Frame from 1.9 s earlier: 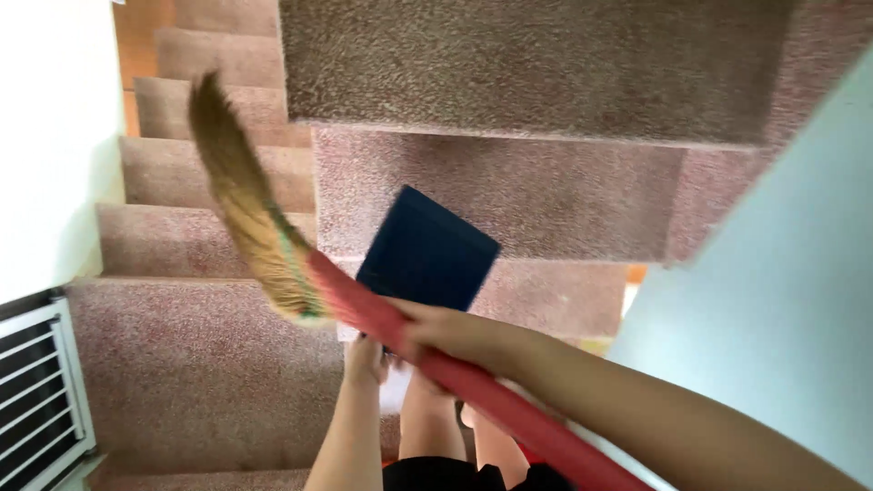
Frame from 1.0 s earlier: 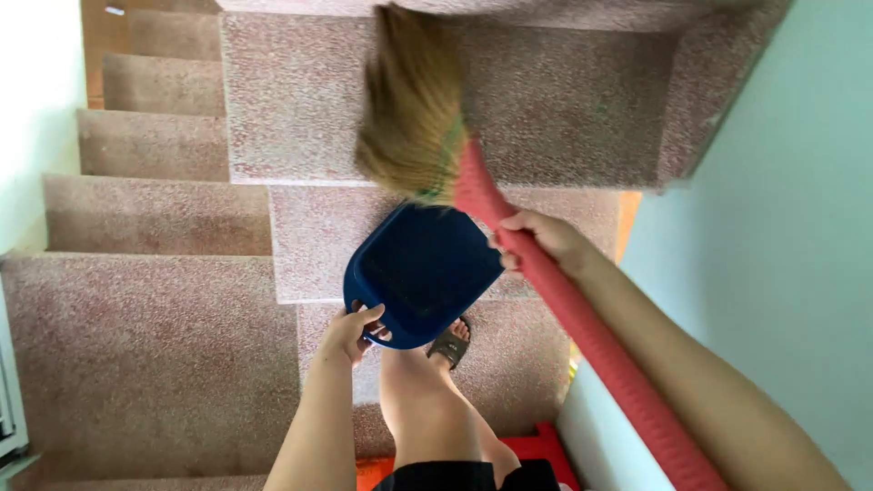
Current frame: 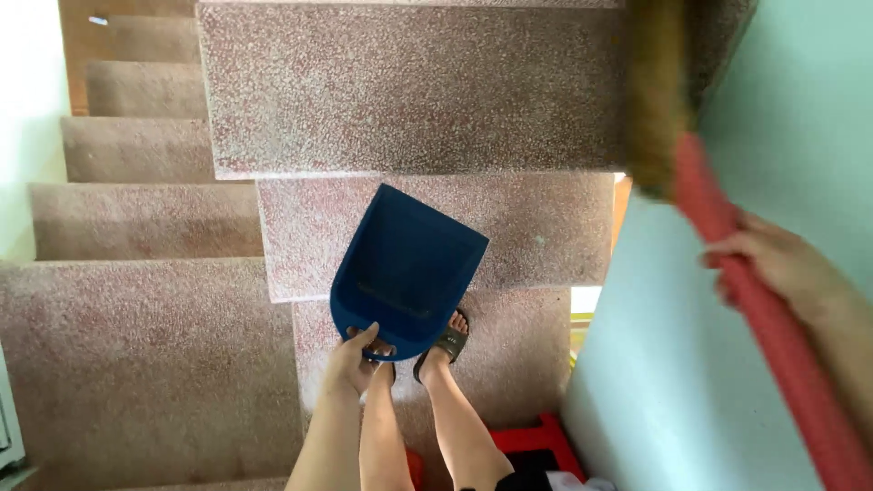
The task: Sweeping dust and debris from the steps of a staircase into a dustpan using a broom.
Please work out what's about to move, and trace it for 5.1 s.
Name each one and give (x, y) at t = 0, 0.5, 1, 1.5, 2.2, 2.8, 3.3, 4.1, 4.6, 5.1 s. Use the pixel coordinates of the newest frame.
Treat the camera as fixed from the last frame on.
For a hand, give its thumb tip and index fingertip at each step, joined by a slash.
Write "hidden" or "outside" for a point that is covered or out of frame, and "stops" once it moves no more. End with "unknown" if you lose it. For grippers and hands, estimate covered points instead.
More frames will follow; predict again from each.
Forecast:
straw broom with red handle: (705, 202) (540, 200) (523, 131) (503, 116) (537, 255) (515, 297) (574, 217) (336, 141) (437, 186) (420, 327)
blue plastic dustpan: (405, 273) (390, 264) (388, 256) (382, 250) (368, 245) (395, 251) (390, 243) (308, 243) (304, 245) (336, 273)
left hand: (372, 324)/(368, 328) (375, 317)/(369, 318) (378, 305)/(370, 303) (371, 299)/(360, 303) (365, 297)/(357, 301) (386, 293)/(376, 293) (381, 294)/(371, 295) (305, 293)/(298, 295) (298, 301)/(293, 304) (328, 301)/(322, 301)
right hand: (722, 238)/(710, 202) (552, 252)/(545, 192) (526, 176)/(530, 109) (517, 159)/(507, 81) (592, 296)/(575, 223) (564, 371)/(542, 287) (568, 274)/(568, 235) (360, 201)/(346, 125) (464, 229)/(456, 151) (455, 400)/(445, 313)

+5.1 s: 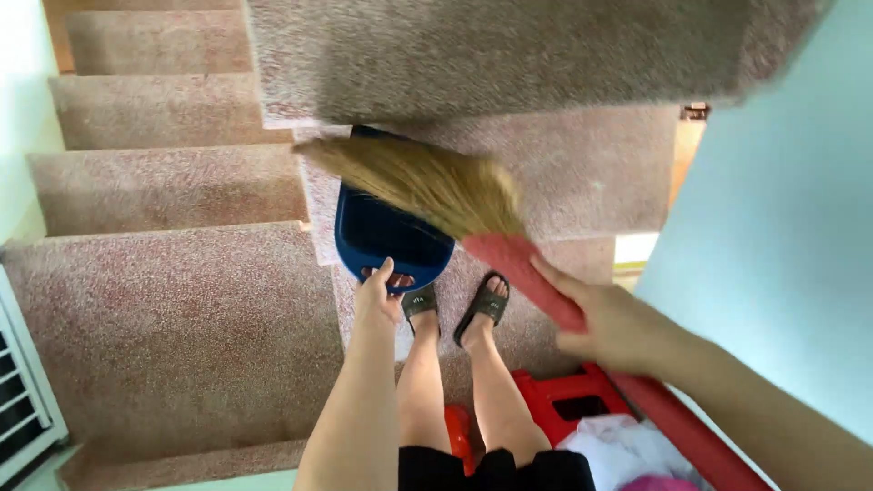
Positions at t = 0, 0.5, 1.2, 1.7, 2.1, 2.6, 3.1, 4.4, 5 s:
straw broom with red handle: (521, 273) (708, 258) (715, 261) (548, 266) (443, 315) (391, 274) (584, 288) (512, 222) (481, 327)
blue plastic dustpan: (391, 229) (452, 247) (469, 257) (436, 287) (385, 332) (349, 350) (393, 328) (417, 321) (401, 312)
left hand: (387, 259)/(378, 259) (431, 299)/(422, 293) (451, 308)/(437, 302) (412, 341)/(396, 334) (361, 386)/(348, 378) (324, 397)/(315, 389) (363, 375)/(356, 367) (411, 360)/(407, 355) (402, 339)/(394, 340)
right hand: (570, 344)/(547, 256) (703, 277)/(695, 252) (711, 284)/(699, 256) (559, 306)/(547, 263) (454, 365)/(439, 312) (416, 288)/(415, 284) (613, 333)/(600, 316) (519, 261)/(516, 208) (516, 363)/(485, 299)

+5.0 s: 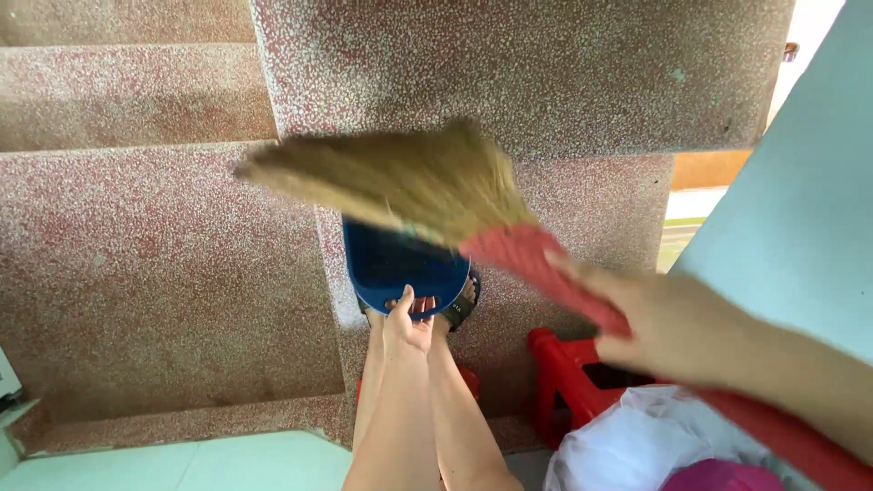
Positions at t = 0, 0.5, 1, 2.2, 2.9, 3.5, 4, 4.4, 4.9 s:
straw broom with red handle: (535, 266) (474, 221) (597, 208) (514, 315) (519, 335) (514, 296) (393, 381) (360, 340) (349, 379)
blue plastic dustpan: (406, 256) (399, 246) (413, 249) (435, 249) (361, 258) (307, 266) (286, 286) (267, 310) (228, 310)
left hand: (407, 290)/(397, 290) (397, 291)/(391, 290) (401, 298)/(389, 294) (380, 260)/(381, 249) (307, 267)/(304, 256) (249, 280)/(243, 270) (228, 307)/(223, 299) (196, 332)/(193, 322) (168, 323)/(164, 311)
right hand: (593, 323)/(545, 222) (526, 297)/(482, 231) (590, 284)/(591, 231) (492, 343)/(521, 309) (483, 348)/(508, 331) (485, 308)/(523, 287) (374, 420)/(405, 381) (337, 354)/(332, 342) (336, 403)/(347, 376)

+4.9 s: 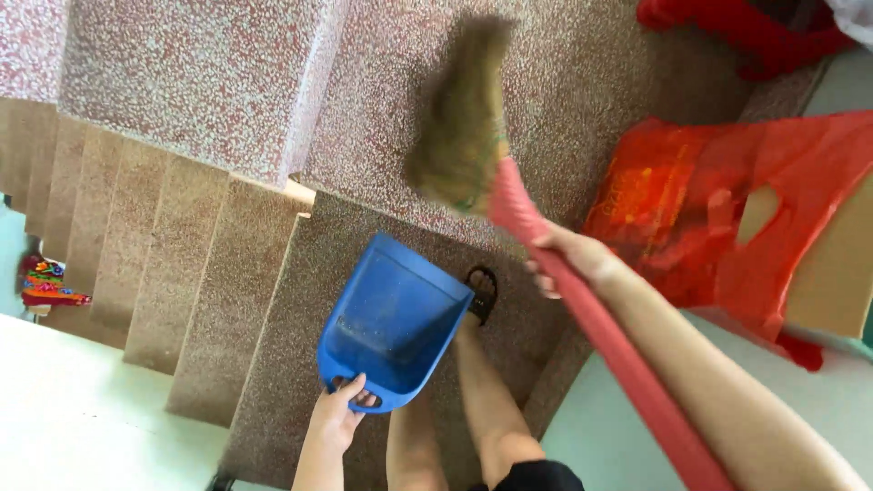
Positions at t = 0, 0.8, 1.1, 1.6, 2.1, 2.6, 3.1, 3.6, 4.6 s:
straw broom with red handle: (521, 218) (573, 200) (630, 162) (562, 252) (504, 280) (567, 282) (487, 358) (487, 281) (750, 271)
blue plastic dustpan: (391, 323) (403, 307) (389, 317) (401, 304) (410, 277) (408, 281) (397, 290) (394, 284) (520, 187)
left hand: (364, 376)/(354, 374) (367, 354)/(355, 351) (360, 368)/(349, 367) (396, 347)/(384, 351) (399, 330)/(387, 336) (395, 326)/(384, 335) (392, 327)/(383, 335) (377, 340)/(365, 347) (478, 223)/(439, 206)
right hand: (537, 244)/(519, 224) (584, 221)/(573, 192) (611, 194)/(620, 164) (590, 286)/(597, 223) (512, 342)/(503, 285) (588, 328)/(593, 265) (523, 418)/(507, 344) (490, 350)/(486, 290) (727, 379)/(780, 287)

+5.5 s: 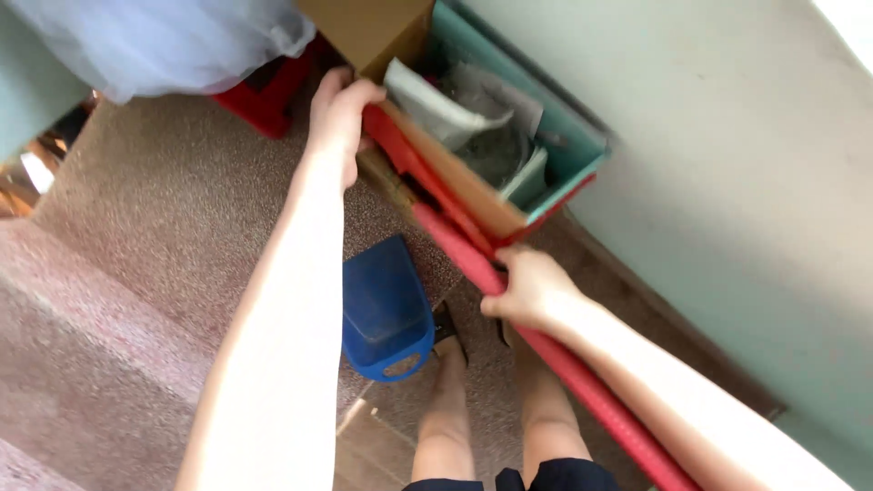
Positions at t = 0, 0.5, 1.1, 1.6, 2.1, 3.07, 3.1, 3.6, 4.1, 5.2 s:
straw broom with red handle: (457, 248) (589, 378) (632, 402) (580, 297) (496, 246) (439, 210) (433, 206) (354, 190) (283, 152) (374, 264)
blue plastic dustpan: (385, 308) (385, 308) (385, 308) (370, 299) (380, 297) (355, 366) (355, 367) (349, 356) (382, 360) (391, 403)
red plastic bag holding an open cardboard box: (471, 143) (601, 297) (660, 299) (606, 312) stops
left hand: (373, 101)/(367, 83) (539, 250)/(536, 245) (601, 278)/(578, 264) (398, 359)/(396, 354) (413, 354)/(399, 350) (402, 412)/(389, 420) (403, 413)/(390, 420) (403, 404)/(393, 407) (422, 422)/(408, 417) (430, 459)/(417, 463)
right hand: (487, 315)/(500, 269) (629, 448)/(630, 412) (653, 454)/(644, 393) (616, 351)/(614, 292) (536, 279)/(525, 232) (464, 236)/(443, 194) (457, 235)/(437, 194) (388, 198)/(365, 154) (302, 193)/(299, 171) (412, 292)/(385, 262)

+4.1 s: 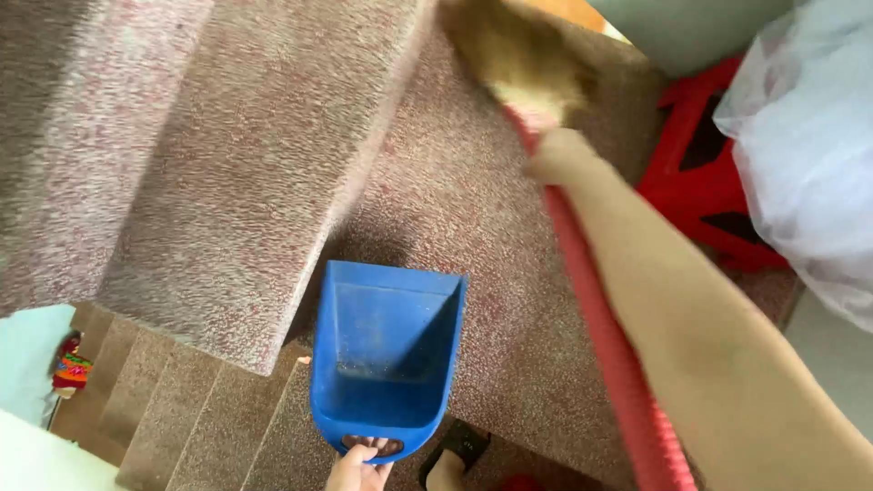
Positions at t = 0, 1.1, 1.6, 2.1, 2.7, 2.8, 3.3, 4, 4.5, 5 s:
straw broom with red handle: (539, 143) (506, 289) (652, 409) (460, 454) (332, 453) (384, 438) (545, 338) outside outside outside
blue plastic dustpan: (385, 357) (358, 402) (383, 426) (383, 477) outside (386, 486) (418, 476) (423, 462) (420, 450) (368, 475)
left hand: (369, 447)/(357, 428) (345, 489)/(330, 481) outside outside outside outside outside outside outside outside
right hand: (515, 183)/(525, 166) (512, 344)/(511, 296) (639, 442)/(637, 405) outside/(466, 442) (360, 467)/(357, 452) (413, 463)/(409, 455) (559, 380)/(560, 320) outside outside outside/(523, 467)

